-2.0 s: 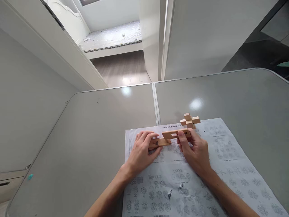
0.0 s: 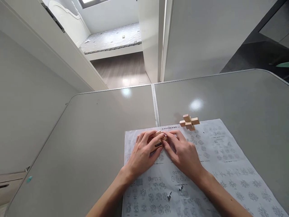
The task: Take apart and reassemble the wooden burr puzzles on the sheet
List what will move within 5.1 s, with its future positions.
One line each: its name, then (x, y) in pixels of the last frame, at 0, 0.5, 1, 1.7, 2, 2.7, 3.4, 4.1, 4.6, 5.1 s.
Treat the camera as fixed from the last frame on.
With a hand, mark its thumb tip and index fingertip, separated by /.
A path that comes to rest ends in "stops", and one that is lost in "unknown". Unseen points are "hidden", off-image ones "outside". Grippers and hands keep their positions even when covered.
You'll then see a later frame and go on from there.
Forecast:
flat wooden piece with closed slot: (160, 143) (154, 134) (135, 125) (139, 129) (139, 130) (137, 133) stops
pale notched wooden block marked 2: (189, 124) (189, 124) (189, 124) (189, 124) (189, 124) (189, 124) (179, 120) (159, 145) (160, 147) (163, 155)
pale notched wooden block marked 3: (192, 122) (192, 122) (192, 122) (192, 122) (192, 122) (192, 121) (180, 122) (155, 146) (154, 147) (155, 152)
pale notched wooden block marked 1: (187, 119) (187, 119) (187, 119) (187, 119) (187, 119) (187, 118) (177, 119) (160, 151) (159, 152) (158, 159)
left hand: (159, 146)/(166, 135) (150, 137)/(155, 127) (135, 130)/(135, 119) (140, 132)/(139, 120) (144, 136)/(148, 127) (157, 149)/(163, 149) (157, 149)/(163, 149) (167, 161)/(162, 135) (166, 164)/(161, 138) (166, 178)/(165, 145)
right hand: (165, 141)/(161, 132) (166, 141)/(163, 134) (166, 141)/(164, 138) (166, 141)/(163, 138) (169, 138)/(166, 136) (178, 129)/(183, 121) (177, 131)/(175, 129) (169, 152)/(169, 157) (165, 146)/(163, 149) (162, 159)/(157, 166)

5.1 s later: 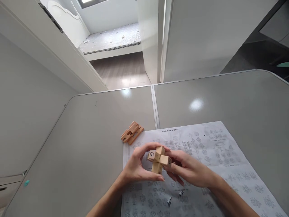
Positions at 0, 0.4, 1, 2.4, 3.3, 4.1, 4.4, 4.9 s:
pale notched wooden block marked 2: (163, 160) (164, 159) (165, 157) (183, 171) (173, 170) (165, 183) (164, 188) (168, 183)
pale notched wooden block marked 3: (154, 157) (154, 156) (155, 154) (176, 174) (167, 171) (163, 175) (163, 175) (146, 161)
pale notched wooden block marked 1: (158, 164) (158, 163) (160, 165) (184, 185) (171, 181) (164, 172) (163, 172) (144, 169)
left hand: (166, 186)/(165, 149) (169, 183)/(164, 148) (177, 185)/(163, 147) (197, 196)/(192, 173) (183, 196)/(176, 162) (176, 204)/(170, 159) (163, 180)/(172, 177) (142, 154)/(152, 162)
right hand: (162, 164)/(157, 171) (160, 161)/(160, 167) (165, 160)/(161, 158) (195, 181)/(189, 179) (185, 179)/(179, 177) (172, 186)/(169, 179) (170, 185)/(163, 174) (167, 188)/(169, 187)

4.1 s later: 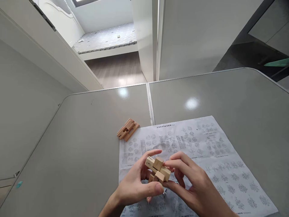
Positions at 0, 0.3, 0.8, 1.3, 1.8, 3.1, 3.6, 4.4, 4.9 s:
pale notched wooden block marked 2: (158, 175) (158, 180) (162, 175) (165, 162) hidden hidden hidden (161, 163) (160, 166)
pale notched wooden block marked 3: (156, 168) (156, 168) (142, 155) (147, 158) (154, 159) (160, 173) (166, 165) (168, 161) (165, 164)
pale notched wooden block marked 1: (158, 165) (157, 165) (139, 163) (145, 164) (151, 165) (160, 184) (159, 179) (155, 167) (154, 168)
left hand: (167, 192)/(163, 153) (155, 170)/(166, 169) (136, 148)/(147, 157) (145, 157)/(149, 163) (151, 159)/(155, 162) outside/(163, 170) (172, 204)/(162, 168) (160, 175)/(154, 155) (166, 174)/(164, 155)
right hand: (165, 178)/(162, 171) (163, 177)/(156, 167) (161, 180)/(162, 179) (161, 166)/(171, 171) (163, 169)/(163, 167) (163, 175)/(168, 193) (171, 166)/(174, 185) (170, 167)/(168, 161) (172, 170)/(165, 166)

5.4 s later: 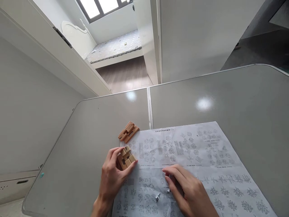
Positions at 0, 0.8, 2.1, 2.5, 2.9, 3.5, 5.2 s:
pale notched wooden block marked 2: (127, 159) (122, 155) stops
pale notched wooden block marked 3: (131, 156) (126, 149) stops
left hand: (134, 159)/(126, 149) (109, 149)/(108, 146) (114, 119)/(113, 117) (114, 119)/(115, 122) (116, 124)/(113, 130) (117, 124)/(116, 131) (124, 128)/(123, 123)
right hand: (169, 178)/(162, 175) (167, 180)/(161, 179) (164, 175)/(162, 173) (165, 168)/(162, 165) (169, 153)/(177, 167) (174, 143)/(183, 157) (170, 143)/(173, 152)

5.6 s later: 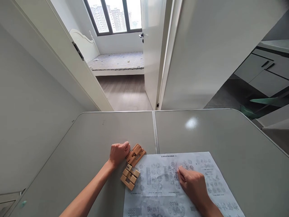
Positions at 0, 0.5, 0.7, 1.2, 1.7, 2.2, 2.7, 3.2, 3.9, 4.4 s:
flat wooden piece with closed slot: (139, 157) (139, 157) (139, 157) (139, 157) (147, 158) (156, 163) (167, 180) (170, 177) (171, 178) (173, 179)
flat notched wooden piece: (133, 151) (133, 151) (133, 151) (133, 151) (143, 151) (151, 155) (163, 169) (171, 166) (167, 166) (168, 165)
flat notched wooden piece: (136, 154) (136, 154) (136, 154) (136, 154) (145, 154) (153, 159) (165, 174) (170, 171) stops
left hand: (126, 145)/(125, 153) (126, 145)/(124, 152) (126, 143)/(124, 150) (139, 162)/(132, 151) (141, 165)/(142, 156) (151, 168)/(152, 154) (161, 184)/(165, 168) (176, 175)/(172, 164) (169, 171)/(168, 165) (166, 167)/(168, 164)
right hand: (180, 169)/(182, 178) (180, 169)/(183, 180) (180, 170)/(184, 180) (181, 170)/(188, 181) (181, 169)/(190, 180) (180, 168)/(189, 179) (180, 168)/(189, 179) (174, 167)/(173, 159) (173, 170)/(170, 165) (172, 169)/(169, 161)

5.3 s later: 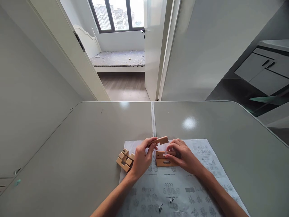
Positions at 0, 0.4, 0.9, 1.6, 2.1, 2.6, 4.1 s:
flat wooden piece with closed slot: (166, 163) (166, 163) (166, 163) (166, 163) (166, 163) (166, 163) (152, 141)
flat notched wooden piece: (164, 155) (167, 152) (171, 147) (176, 140) (176, 140) (175, 140) (172, 142)
left hand: (155, 143)/(158, 139) (155, 143)/(157, 138) (155, 142)/(157, 138) (158, 146)/(162, 142) (158, 147)/(163, 142) (159, 149)/(162, 146) (152, 142)/(155, 142)
right hand: (166, 154)/(168, 154) (167, 151)/(171, 153) (172, 146)/(174, 148) (179, 137)/(177, 140) (179, 137)/(178, 140) (179, 137)/(177, 140) (177, 139)/(175, 139)

